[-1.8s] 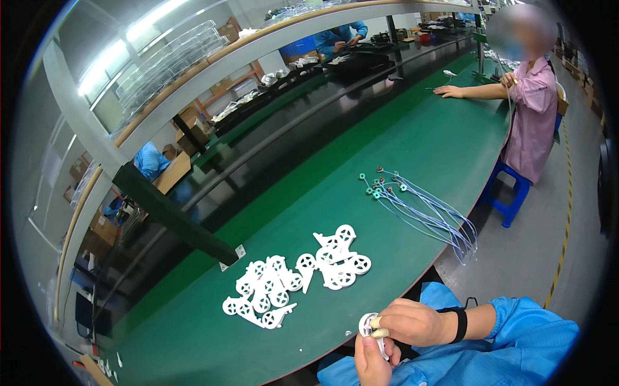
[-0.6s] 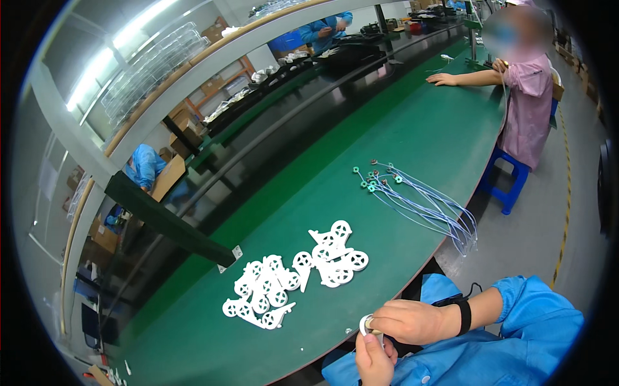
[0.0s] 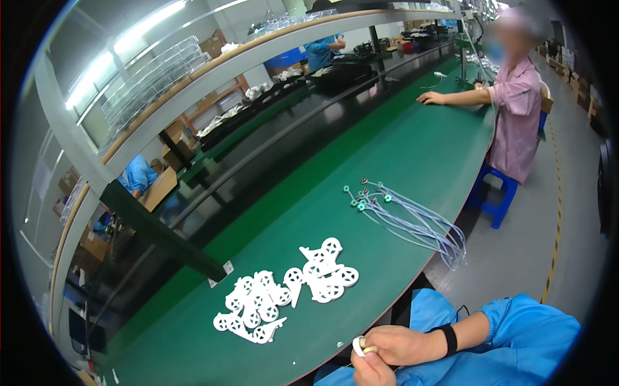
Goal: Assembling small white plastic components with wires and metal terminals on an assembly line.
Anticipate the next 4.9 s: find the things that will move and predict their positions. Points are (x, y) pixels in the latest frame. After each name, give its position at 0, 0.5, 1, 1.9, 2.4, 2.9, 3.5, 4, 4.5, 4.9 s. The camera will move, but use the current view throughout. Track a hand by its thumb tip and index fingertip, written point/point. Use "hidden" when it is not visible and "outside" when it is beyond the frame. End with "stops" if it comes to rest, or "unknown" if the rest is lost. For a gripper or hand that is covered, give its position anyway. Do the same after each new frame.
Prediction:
white plastic housing with wire: (360, 347) (355, 348) (350, 346) (349, 353) (282, 244) (322, 144) stops
white plastic housing: (345, 277) (345, 277) (345, 277) (345, 277) (345, 277) (345, 277) (342, 269) (348, 341) (366, 337) (357, 336)
blue-white wire with ring terminal: hidden hidden hidden hidden hidden hidden (411, 214) (424, 182) (460, 160) (429, 171)
left hand: (372, 353)/(358, 342) (343, 352)/(371, 342) (345, 353)/(366, 347) (349, 348)/(367, 346) (286, 375)/(284, 355) (334, 324)/(330, 314) (341, 279)/(338, 265) (349, 341)/(354, 341) (367, 337)/(375, 335) (370, 341)/(366, 332)
right hand: (370, 351)/(365, 348) (379, 341)/(368, 331) (373, 349)/(357, 343) (373, 345)/(356, 344) (307, 238)/(302, 226) (410, 263)/(403, 260) (404, 198)/(408, 198) (408, 161)/(411, 164) (466, 114)/(467, 118) (463, 122)/(463, 124)

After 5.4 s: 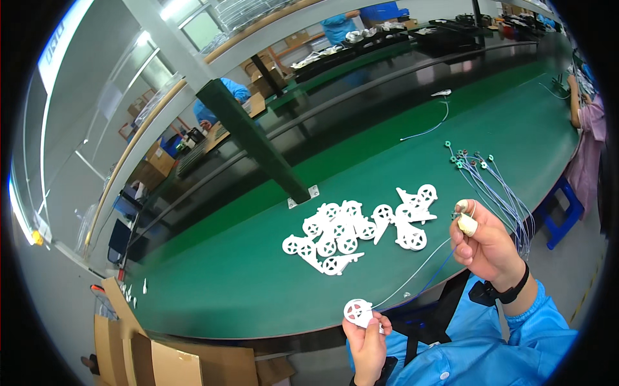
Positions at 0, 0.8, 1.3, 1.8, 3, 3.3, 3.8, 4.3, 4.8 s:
white plastic housing: (359, 314) (387, 323) (365, 356) (393, 349) hidden hidden (429, 298) (426, 298) (429, 291)
blue-white wire with ring terminal: (430, 259) (404, 312) (409, 338) (434, 315) (436, 269) (427, 295) hidden hidden hidden
left hand: (373, 319)/(362, 309) (391, 330)/(388, 313) (364, 360)/(368, 360) (391, 356)/(398, 361) (380, 320)/(385, 317) (402, 313)/(407, 306) (429, 304)/(432, 295) (428, 310)/(428, 299) (418, 305)/(422, 292)
right hand: (466, 219)/(461, 210) (432, 295)/(431, 276) (441, 307)/(436, 310) (455, 279)/(460, 285) (462, 243)/(462, 229) (449, 282)/(446, 266) (443, 309)/(440, 296) (443, 305)/(440, 293) (441, 301)/(438, 291)

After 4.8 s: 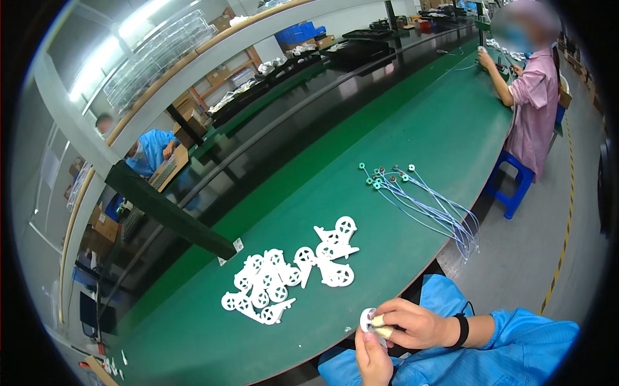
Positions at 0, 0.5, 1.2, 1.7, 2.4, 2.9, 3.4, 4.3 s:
white plastic housing: (370, 322) (367, 324) (375, 324) (366, 327) (352, 336) (349, 334) (292, 206) (359, 101)
left hand: (365, 334)/(368, 319) (368, 333)/(366, 318) (383, 331)/(373, 319) (381, 333)/(371, 321) (350, 340)/(370, 333) (352, 337)/(368, 333) (274, 371)/(269, 354) (340, 285)/(335, 269)
right hand: (386, 328)/(377, 322) (384, 328)/(375, 319) (387, 325)/(381, 322) (383, 325)/(374, 324) (374, 339)/(361, 328) (373, 335)/(362, 330) (310, 211)/(310, 202) (427, 198)/(431, 196)

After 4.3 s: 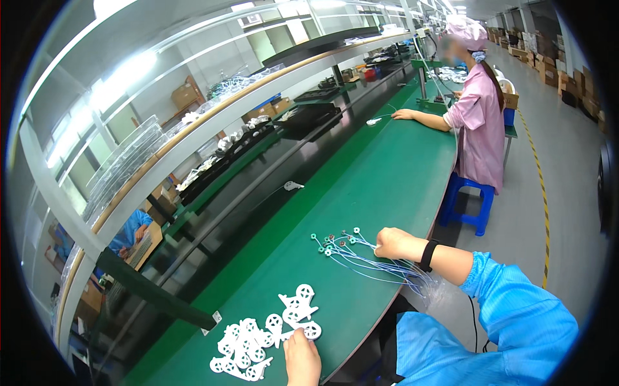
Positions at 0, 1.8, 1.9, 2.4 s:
white plastic housing: (309, 330) (321, 379) (315, 385) outside
blue-white wire with ring terminal: (389, 262) (382, 339) (364, 359) (371, 352)
left hand: (310, 341)/(302, 329) (312, 385)/(319, 373) outside/(315, 379) outside/(308, 383)
right hand: (377, 252)/(383, 248) (430, 292)/(417, 282) (404, 320)/(390, 311) (398, 308)/(386, 305)

